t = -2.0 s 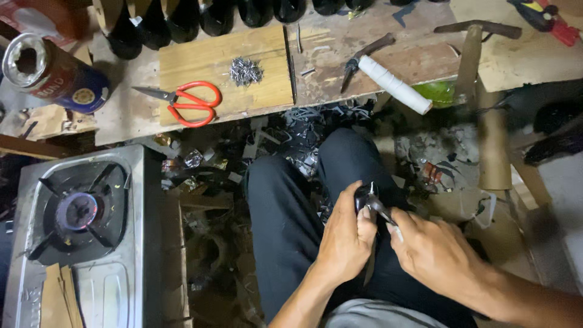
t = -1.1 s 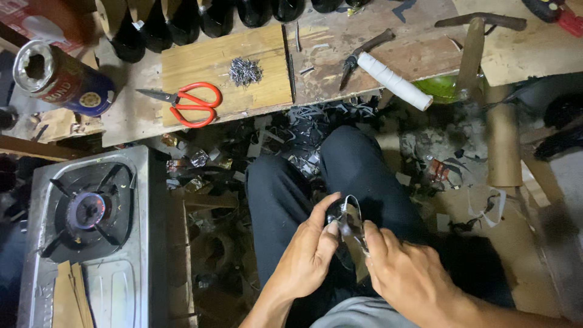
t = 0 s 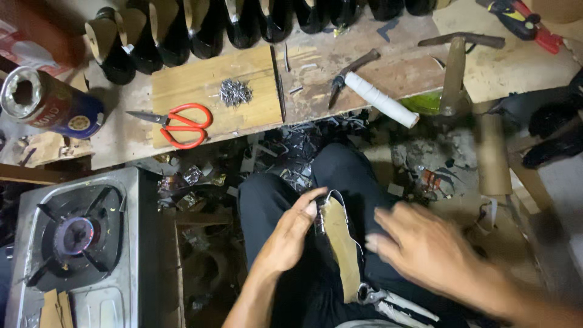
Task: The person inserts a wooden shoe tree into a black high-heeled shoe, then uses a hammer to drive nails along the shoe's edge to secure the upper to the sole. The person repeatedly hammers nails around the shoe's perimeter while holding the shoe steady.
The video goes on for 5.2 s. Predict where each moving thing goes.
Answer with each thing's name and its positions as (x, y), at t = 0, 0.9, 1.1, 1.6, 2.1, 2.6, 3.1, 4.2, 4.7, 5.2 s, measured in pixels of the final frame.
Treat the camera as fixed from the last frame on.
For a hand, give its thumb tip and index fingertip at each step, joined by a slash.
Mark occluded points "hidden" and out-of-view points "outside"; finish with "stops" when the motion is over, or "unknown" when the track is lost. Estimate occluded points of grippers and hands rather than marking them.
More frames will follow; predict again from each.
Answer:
black shoe on wooden last with tan insole: (341, 248) (328, 226) (327, 227) (326, 229) (326, 234) (323, 231) (325, 233) (324, 238) (323, 238) (332, 255)
lasting pliers with white-wrapped handles: (392, 303) (392, 303) (392, 303) (392, 303) (392, 303) (392, 303) (392, 303) (392, 303) (379, 293) (375, 311)
hammer with white-wrapped handle: (370, 92) (343, 188) (409, 203) (376, 216) (348, 194) (382, 233) (377, 228) (379, 79) (382, 86) (382, 86)
left hand: (311, 205)/(323, 193) (283, 171)/(319, 169) (282, 171)/(319, 169) (276, 173)/(316, 168) (275, 175)/(314, 168) (271, 177)/(316, 168) (272, 177)/(315, 169) (287, 183)/(313, 180) (290, 188)/(309, 185) (306, 206)/(316, 198)
right hand: (375, 246)/(381, 215) (339, 204)/(338, 180) (376, 213)/(368, 194) (335, 208)/(334, 191) (353, 221)/(355, 207) (347, 231)/(343, 208) (342, 227)/(344, 213) (376, 107)/(373, 76) (390, 295)/(379, 284) (394, 314)/(386, 307)

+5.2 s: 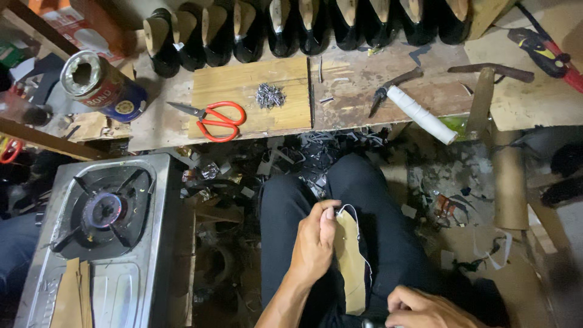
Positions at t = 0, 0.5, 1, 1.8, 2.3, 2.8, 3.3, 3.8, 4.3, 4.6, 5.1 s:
black shoe on wooden last with tan insole: (350, 260) (357, 271) (385, 285) (333, 249) (323, 246) (368, 262) (356, 265) (323, 231) (299, 225) (312, 242) (316, 246)
lasting pliers with white-wrapped handles: (383, 324) (424, 270) (432, 277) (350, 157) (331, 173) (414, 247) (392, 245) (359, 220) (325, 226) (354, 249) (340, 238)
left hand: (330, 209)/(338, 204) (340, 232)/(342, 209) (380, 254)/(378, 222) (304, 205)/(307, 189) (300, 209)/(305, 196) (360, 241)/(354, 215) (352, 246)/(344, 220) (314, 233)/(303, 192) (280, 210)/(295, 187) (300, 239)/(306, 210) (311, 251)/(307, 211)
right hand: outside/(394, 322) (412, 282)/(394, 276) (427, 288)/(428, 295) (349, 167)/(355, 162) (334, 176)/(339, 176) (410, 254)/(420, 259) (380, 255)/(369, 242) (369, 239)/(351, 201) (336, 237)/(327, 206) (345, 261)/(343, 257) (371, 244)/(332, 210)

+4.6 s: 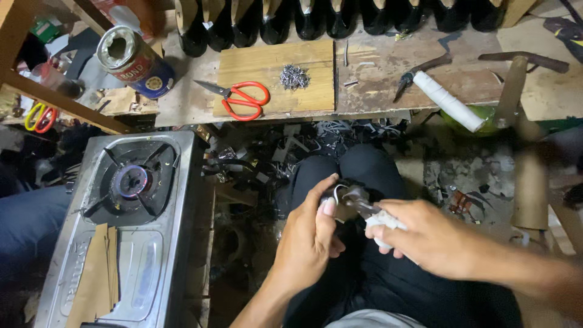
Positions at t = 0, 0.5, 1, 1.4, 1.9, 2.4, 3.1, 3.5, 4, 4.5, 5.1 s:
black shoe on wooden last with tan insole: (342, 209) (345, 213) (340, 213) (352, 218) (340, 214) (345, 222) (352, 222) (340, 220) (340, 221) (343, 223) (336, 221)
lasting pliers with white-wrapped handles: (380, 220) (370, 205) (373, 228) (379, 220) (370, 230) (370, 224) (378, 235) (354, 237) (356, 240) (378, 258) (366, 237)
left hand: (331, 204)/(336, 180) (341, 216)/(337, 181) (327, 209)/(332, 187) (351, 227)/(342, 186) (326, 212)/(331, 189) (335, 235)/(334, 193) (346, 237)/(337, 200) (323, 221)/(327, 198) (324, 229)/(325, 202) (334, 248)/(327, 208) (333, 247)/(329, 200)
right hand: (370, 231)/(368, 230) (399, 214)/(361, 181) (365, 241)/(359, 224) (420, 232)/(374, 202) (371, 248)/(359, 216) (393, 238)/(364, 202) (401, 254)/(369, 212) (356, 249)/(345, 209) (362, 252)/(346, 211) (383, 270)/(373, 274) (384, 245)/(349, 211)

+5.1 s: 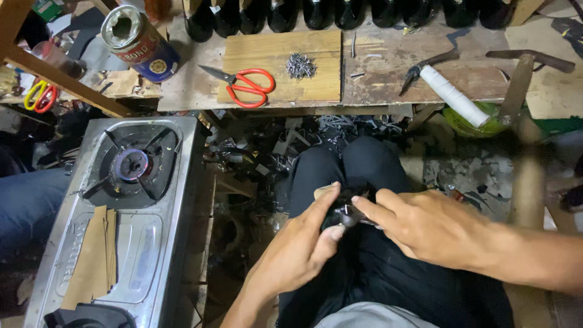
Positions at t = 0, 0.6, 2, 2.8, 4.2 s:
black shoe on wooden last with tan insole: (341, 204) (345, 213) (343, 218) (340, 216) (350, 223)
lasting pliers with white-wrapped handles: (369, 222) (370, 232) (360, 249) (354, 258) (363, 271)
left hand: (337, 230)/(334, 183) (333, 228)/(332, 200) (333, 233)/(330, 213) (328, 236)/(321, 225) (342, 249)/(335, 242)
right hand: (386, 231)/(353, 196) (387, 252)/(357, 212) (374, 268)/(361, 224) (353, 266)/(349, 228) (366, 278)/(365, 257)

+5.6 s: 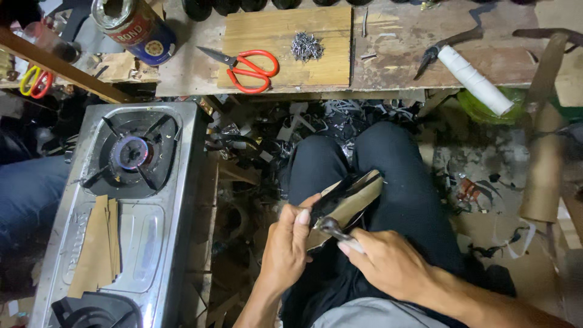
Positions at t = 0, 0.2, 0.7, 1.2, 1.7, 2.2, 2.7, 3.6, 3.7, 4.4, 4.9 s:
black shoe on wooden last with tan insole: (337, 210) (335, 208) (348, 214) (365, 196) (364, 200) (364, 202) (364, 193) stops
lasting pliers with white-wrapped handles: (348, 240) (405, 253) (382, 274) stops
hammer with white-wrapped handle: (465, 72) (465, 72) (465, 72) (467, 59) (409, 173) (403, 183) (424, 157) (402, 179) (415, 169) (414, 169) (420, 146)
left hand: (306, 212)/(309, 222) (307, 211)/(307, 218) (337, 172)/(323, 177) (371, 135)/(371, 139) (367, 137)/(366, 143) (367, 136)/(368, 141) (345, 118)/(368, 138) (347, 121)/(368, 135) (347, 122)/(369, 138) (349, 120)/(370, 136) (344, 120)/(368, 136)
right hand: (337, 246)/(345, 245) (356, 246)/(355, 240) (416, 178)/(420, 167) (461, 59)/(471, 33) (406, 185)/(410, 166) (402, 198)/(410, 183) (403, 172)/(429, 143) (400, 190)/(409, 185) (412, 186)/(411, 174) (411, 183)/(418, 168) (419, 167)/(419, 145)

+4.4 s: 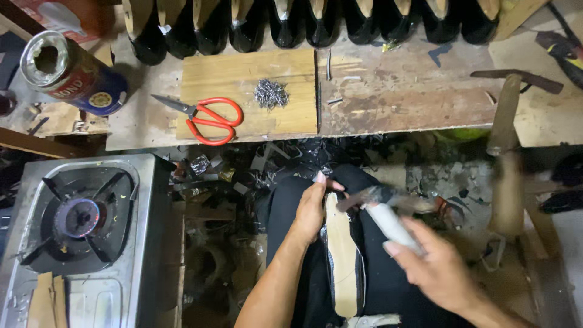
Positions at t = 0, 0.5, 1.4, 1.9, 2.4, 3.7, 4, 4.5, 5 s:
black shoe on wooden last with tan insole: (343, 253) (343, 254) (343, 254) (342, 255) (348, 268) (333, 314) (321, 307) (326, 302) (334, 306)
hammer with white-wrapped handle: (390, 223) (394, 203) (450, 239) (382, 225) (424, 237) (398, 292) (381, 285) (450, 130) (460, 134)
left hand: (320, 175)/(343, 189) (314, 175)/(341, 189) (312, 177)/(338, 189) (316, 176)/(341, 189) (311, 192)/(350, 205) (280, 253)/(321, 261) (261, 251)/(300, 254) (266, 246)/(306, 246) (279, 255)/(310, 252)
right hand: (389, 246)/(394, 225) (395, 234)/(393, 206) (429, 252)/(427, 214) (389, 253)/(394, 241) (425, 266)/(428, 233) (403, 319)/(391, 269) (385, 312)/(379, 268) (437, 143)/(440, 107) outside

